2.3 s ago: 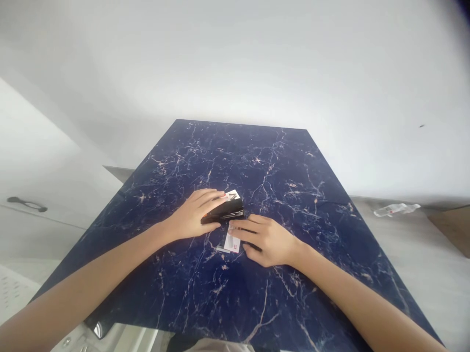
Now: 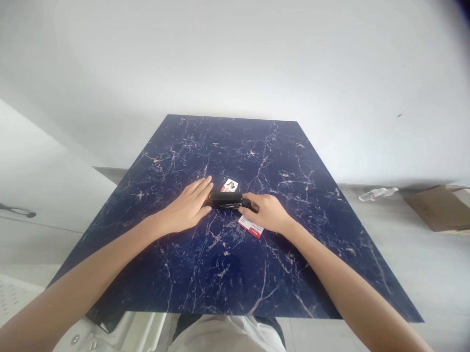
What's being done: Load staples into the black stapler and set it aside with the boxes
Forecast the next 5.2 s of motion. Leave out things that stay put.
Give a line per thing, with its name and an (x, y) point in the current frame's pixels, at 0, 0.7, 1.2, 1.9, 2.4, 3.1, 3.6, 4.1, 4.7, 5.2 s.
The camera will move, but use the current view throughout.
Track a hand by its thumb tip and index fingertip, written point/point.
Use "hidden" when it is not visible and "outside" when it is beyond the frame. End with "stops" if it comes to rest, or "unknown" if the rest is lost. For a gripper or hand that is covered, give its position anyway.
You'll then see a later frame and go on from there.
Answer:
silver strip of staples: hidden (288, 189) (276, 196) (273, 193) hidden hidden hidden (232, 221) (249, 201) (247, 203)
left hand: (210, 206)/(215, 184) (211, 209)/(216, 190) (212, 211)/(217, 188) (212, 207)/(217, 188) (212, 207)/(218, 188) (212, 207)/(217, 190) (212, 206)/(218, 188) (229, 227)/(233, 225) (208, 202)/(213, 204) (201, 190)/(205, 192)
right hand: (242, 208)/(240, 201) (283, 191)/(279, 184) (273, 197)/(269, 193) (277, 196)/(271, 196) (273, 193)/(266, 190) (254, 202)/(243, 201) (257, 193)/(252, 190) (235, 223)/(232, 223) (257, 202)/(252, 201) (256, 204)/(250, 202)

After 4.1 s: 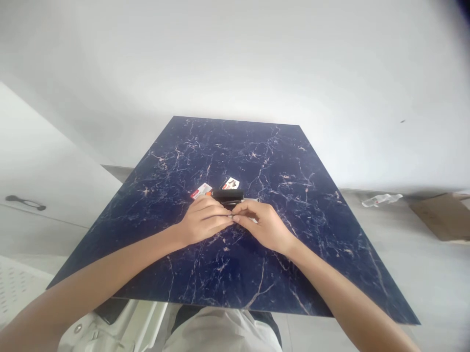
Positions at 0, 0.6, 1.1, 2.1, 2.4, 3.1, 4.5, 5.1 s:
silver strip of staples: (233, 217) (249, 199) (248, 201) (247, 200) (234, 217) (242, 207) (248, 200) hidden
left hand: (230, 223)/(233, 221) (210, 198)/(215, 201) (204, 187)/(207, 190) (217, 202)/(221, 202) (234, 222)/(236, 216) (228, 216)/(231, 207) (229, 223)/(235, 217) (212, 200)/(216, 188)
right hand: (235, 218)/(233, 218) (258, 201)/(252, 199) (256, 203)/(250, 201) (253, 203)/(248, 201) (245, 226)/(235, 223) (249, 209)/(245, 210) (254, 201)/(252, 201) (255, 205)/(252, 203)

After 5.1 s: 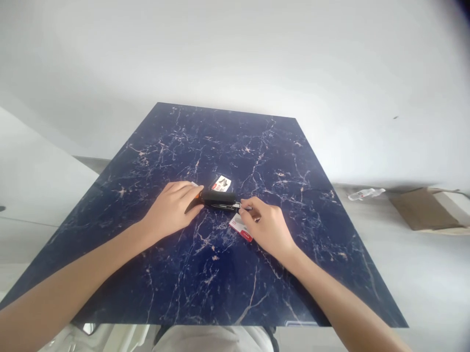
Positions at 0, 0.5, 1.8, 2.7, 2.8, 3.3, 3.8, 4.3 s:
black stapler with orange button: (219, 199) (224, 201) (234, 200) stops
red and white staple box: (240, 228) (240, 228) (211, 224) (218, 222) stops
red and white staple box: (187, 197) (187, 197) (187, 197) (201, 211) (211, 211) (217, 218) (217, 218) (220, 215)
small white box with picture: (222, 185) (222, 185) (222, 185) (222, 185) (222, 185) (218, 189) (220, 194) (222, 192)
left hand: (200, 203)/(205, 189) (209, 208)/(211, 193) (217, 231)/(220, 210) (202, 223)/(210, 199) (211, 226)/(218, 201) (213, 208)/(219, 190) (215, 199)/(225, 185) (215, 232)/(229, 190)
right hand: (248, 209)/(245, 206) (242, 211)/(244, 197) (240, 219)/(234, 194) (235, 227)/(230, 197) stops

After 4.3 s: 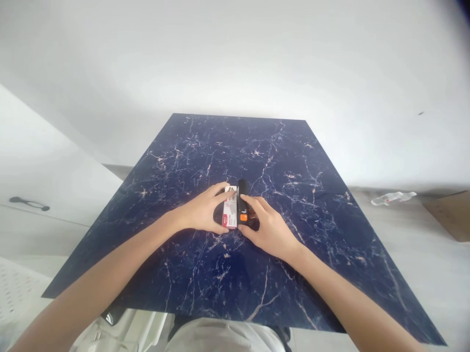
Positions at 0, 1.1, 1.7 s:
black stapler with orange button: (243, 200) (346, 177) (346, 177)
red and white staple box: (230, 214) (330, 189) (330, 189)
small white box with picture: (231, 193) (323, 173) (323, 173)
left hand: (226, 230)/(238, 191) (281, 200)/(286, 184) (225, 211)/(230, 198)
right hand: (246, 224)/(240, 196) (291, 198)/(300, 172) (229, 221)/(225, 198)

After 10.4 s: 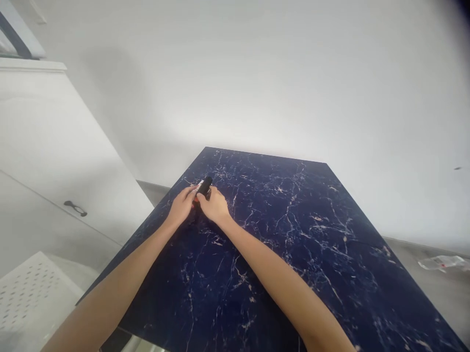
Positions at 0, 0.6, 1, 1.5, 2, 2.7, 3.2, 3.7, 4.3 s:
red and white staple box: hidden (190, 193) hidden hidden hidden (190, 191) (190, 194) (219, 202) (215, 201)
silver strip of staples: hidden hidden hidden (232, 187) hidden hidden (224, 201) hidden hidden
left hand: (195, 191)/(199, 188) (197, 198)/(197, 190) (200, 199)/(198, 198) (200, 199)/(199, 196) (200, 198)/(196, 196) (203, 212)/(200, 206) (191, 201)/(194, 192) (214, 210)/(214, 206) (210, 206)/(208, 197)
right hand: (203, 194)/(206, 192) (219, 191)/(211, 186) (237, 192)/(226, 185) (239, 182)/(235, 180) (231, 186)/(227, 183) (221, 196)/(214, 188) (230, 189)/(225, 186) (230, 188)/(222, 190) (225, 192)/(222, 194)

